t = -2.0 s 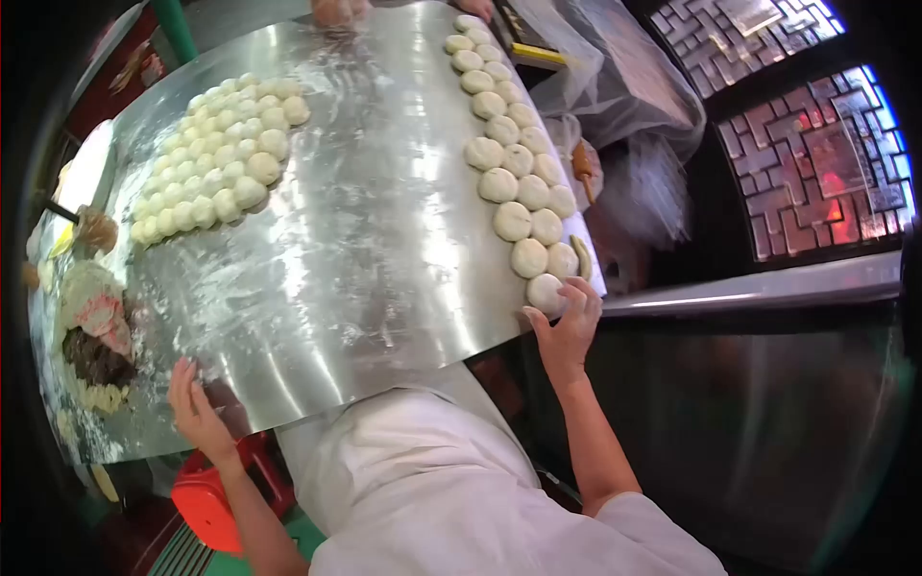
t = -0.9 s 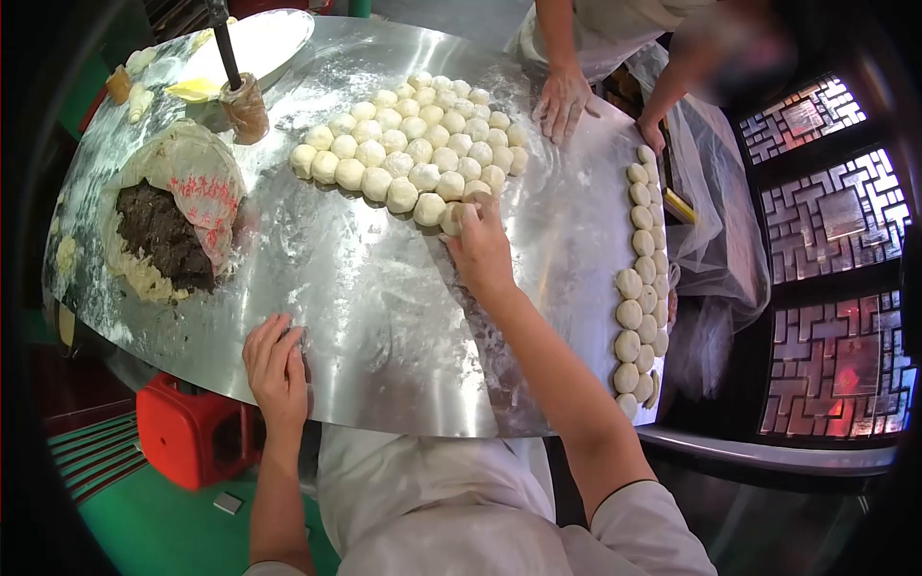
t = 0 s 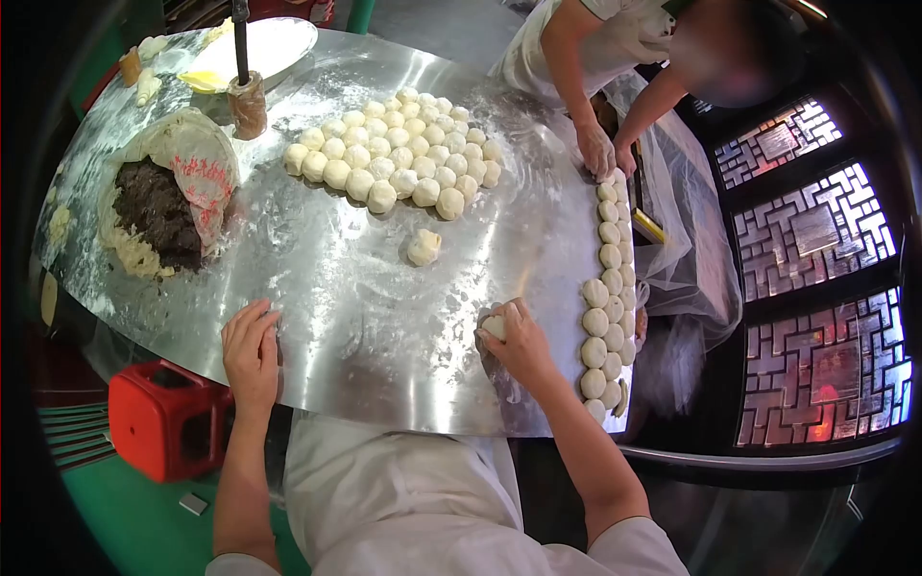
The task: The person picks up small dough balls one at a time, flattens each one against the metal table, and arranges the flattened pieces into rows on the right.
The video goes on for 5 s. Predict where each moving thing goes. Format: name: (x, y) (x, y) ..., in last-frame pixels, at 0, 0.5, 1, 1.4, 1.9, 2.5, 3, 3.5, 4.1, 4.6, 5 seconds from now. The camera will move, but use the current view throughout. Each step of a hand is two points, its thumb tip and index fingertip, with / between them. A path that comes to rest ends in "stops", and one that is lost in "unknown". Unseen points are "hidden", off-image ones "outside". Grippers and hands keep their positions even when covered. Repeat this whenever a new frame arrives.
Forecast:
dough piece: (494, 328) (488, 330) (476, 374) (472, 369) (575, 399) stops
dough piece: (424, 248) (424, 248) (424, 248) (424, 248) (424, 248) (424, 248) (491, 280) (508, 312) (504, 319) (484, 361) (482, 359)
right hand: (481, 336)/(495, 309) (465, 294)/(486, 253) (477, 381)/(488, 351) (473, 370)/(484, 340) (555, 420)/(585, 408) (498, 329)/(515, 298) (492, 289)/(491, 269) (496, 320)/(509, 301) (486, 281)/(508, 248) (489, 371)/(502, 349) (475, 330)/(496, 295)

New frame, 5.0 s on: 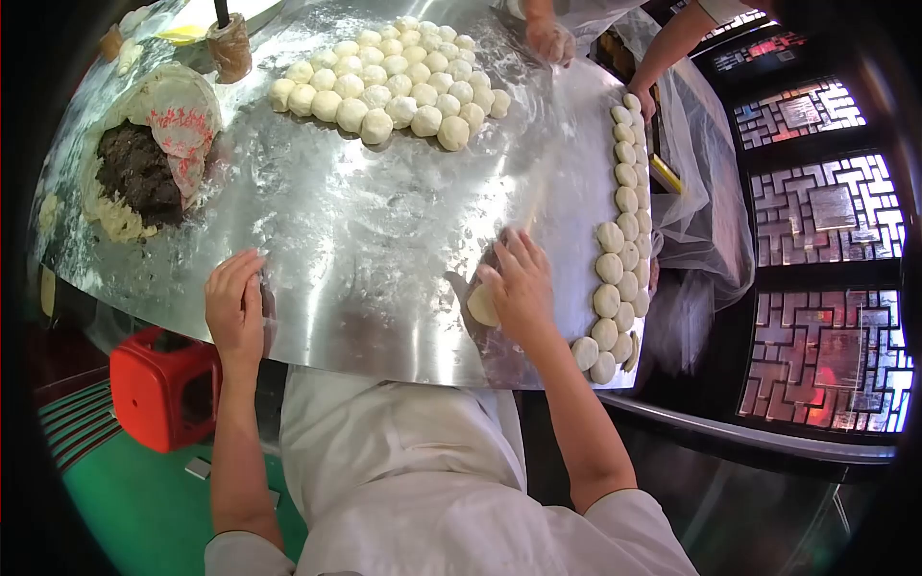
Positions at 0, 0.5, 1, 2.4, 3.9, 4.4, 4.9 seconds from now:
dough piece: (487, 304) (589, 317) stops
dough piece: (452, 132) (452, 132) (452, 132) (505, 258) (560, 297) (587, 272) (589, 278)
right hand: (479, 272)/(503, 233) (604, 329)/(607, 311) (591, 321)/(572, 305) (486, 268)/(509, 243) (558, 306)/(571, 286) (605, 262)/(584, 247) (558, 288)/(581, 243)

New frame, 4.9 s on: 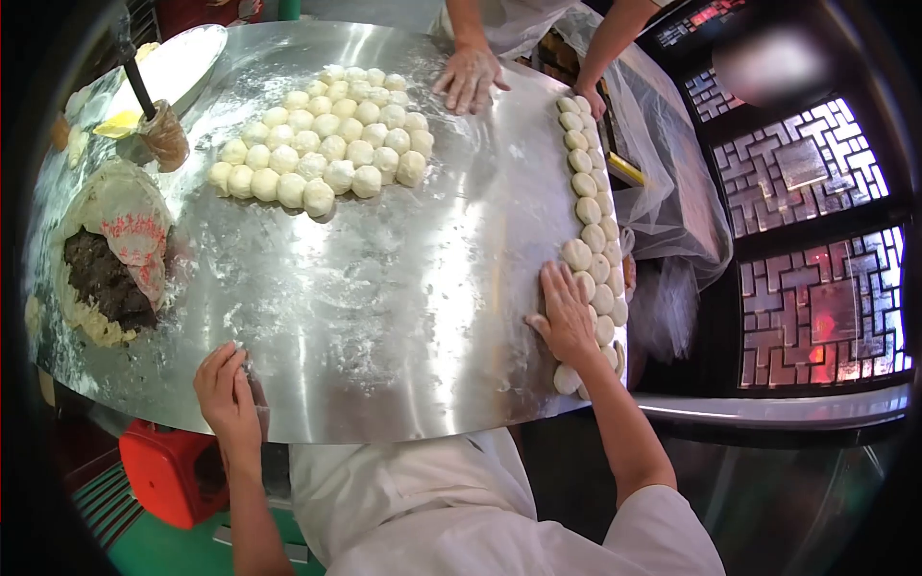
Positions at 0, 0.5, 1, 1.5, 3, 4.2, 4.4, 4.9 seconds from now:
dough piece: (411, 168) (406, 168) (459, 301) hidden (559, 274) stops
dough piece: hidden hidden hidden hidden hidden (493, 160) (407, 272) (502, 235)
right hand: (531, 318)/(546, 270) (400, 186)/(410, 148) (442, 315)/(456, 282) (422, 274)/(440, 226) (584, 280)/(576, 262) (487, 166)/(494, 150) (401, 294)/(400, 264) (491, 240)/(498, 230)

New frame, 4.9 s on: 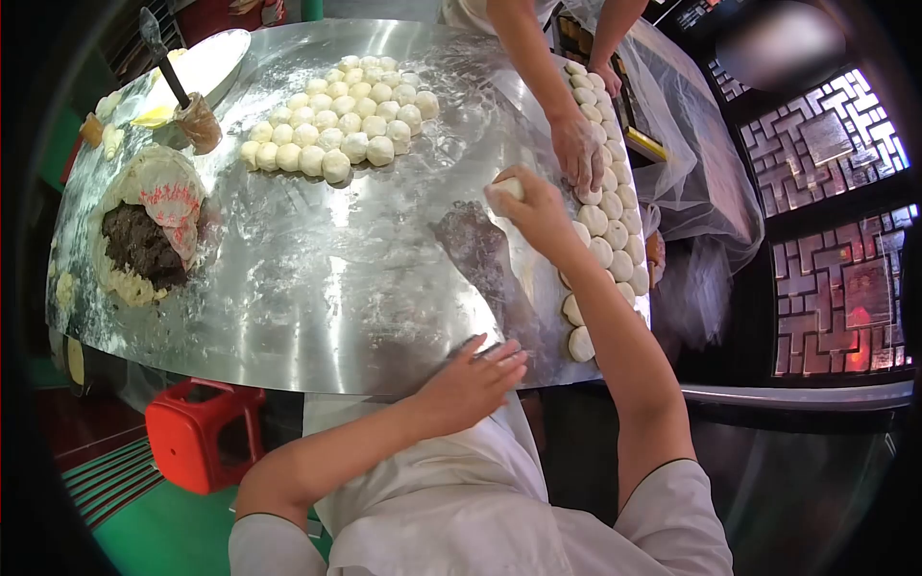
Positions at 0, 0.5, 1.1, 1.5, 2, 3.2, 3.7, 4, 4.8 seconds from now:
dough piece: (506, 192) (551, 223) (454, 267) (453, 274) (449, 264) (440, 321) (549, 327) stops
dough piece: (380, 150) (380, 150) (380, 150) (380, 150) (380, 150) (380, 150) (380, 150) (380, 150) (408, 176)
left hand: (503, 405)/(520, 367) (503, 238)/(489, 187) (277, 281)/(278, 243) (264, 323)/(266, 297) (257, 327)/(261, 306) stops
right hand: (491, 193)/(500, 186) (537, 221)/(541, 216) (441, 281)/(451, 257) (445, 293)/(449, 261) (443, 258)/(459, 225) (447, 318)/(452, 281) (559, 341)/(573, 318) (540, 340)/(541, 321) (394, 188)/(404, 154)

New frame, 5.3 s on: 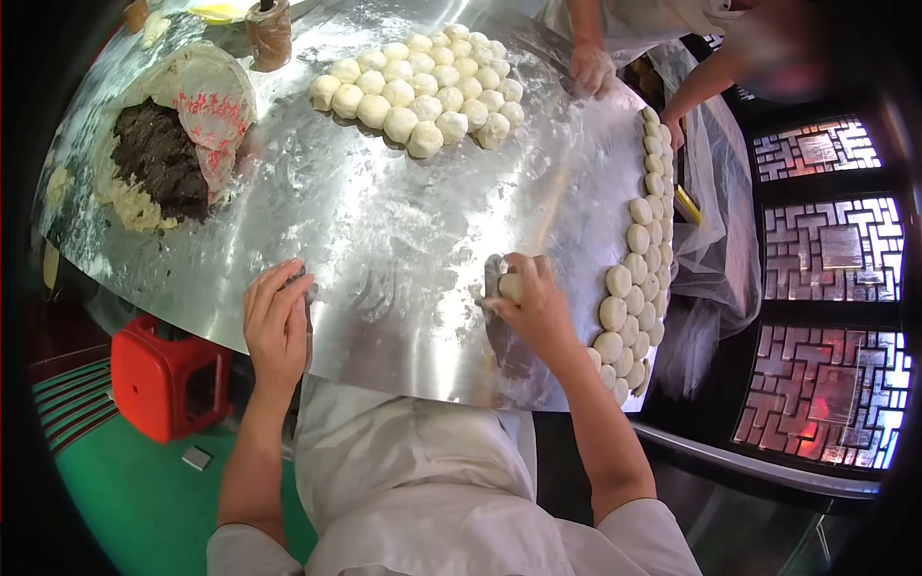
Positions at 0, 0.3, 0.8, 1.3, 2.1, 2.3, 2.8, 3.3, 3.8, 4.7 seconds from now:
dough piece: (511, 288) (520, 286) (520, 283) (550, 299) (594, 323) (591, 332) stops
dough piece: (493, 131) (493, 131) (493, 131) (493, 131) (493, 131) (493, 131) (493, 131) (488, 127) (516, 279) (505, 310)
right hand: (487, 297)/(510, 270) (498, 292)/(523, 266) (525, 268)/(545, 228) (460, 296)/(489, 250) (618, 323)/(610, 307) (602, 322)/(585, 310) (556, 340)/(586, 297) (477, 144)/(496, 111) (499, 284)/(520, 258) (505, 319)/(520, 299)

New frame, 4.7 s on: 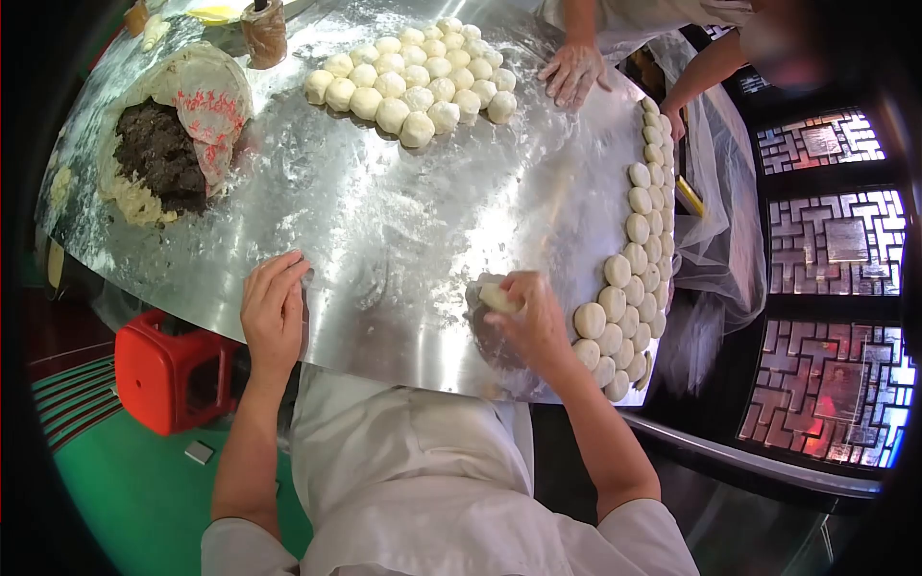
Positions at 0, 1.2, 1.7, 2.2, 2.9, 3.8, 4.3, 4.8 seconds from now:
dough piece: (498, 298) (592, 282) stops
dough piece: (501, 107) (501, 107) (501, 107) (501, 107) (455, 246) (529, 289) (511, 277) (504, 283)
left hand: (291, 284)/(303, 266) (292, 282)/(305, 263) (294, 284)/(306, 263) (294, 286)/(304, 267) (296, 289)/(303, 270) (429, 224)/(432, 179) (294, 275)/(300, 245) (278, 280)/(288, 256)
right hand: (498, 307)/(513, 287) (607, 277)/(588, 257) (612, 272)/(630, 235) (503, 147)/(524, 107) (441, 266)/(447, 229) (512, 300)/(531, 272) (492, 290)/(509, 262) (479, 237)/(505, 196)

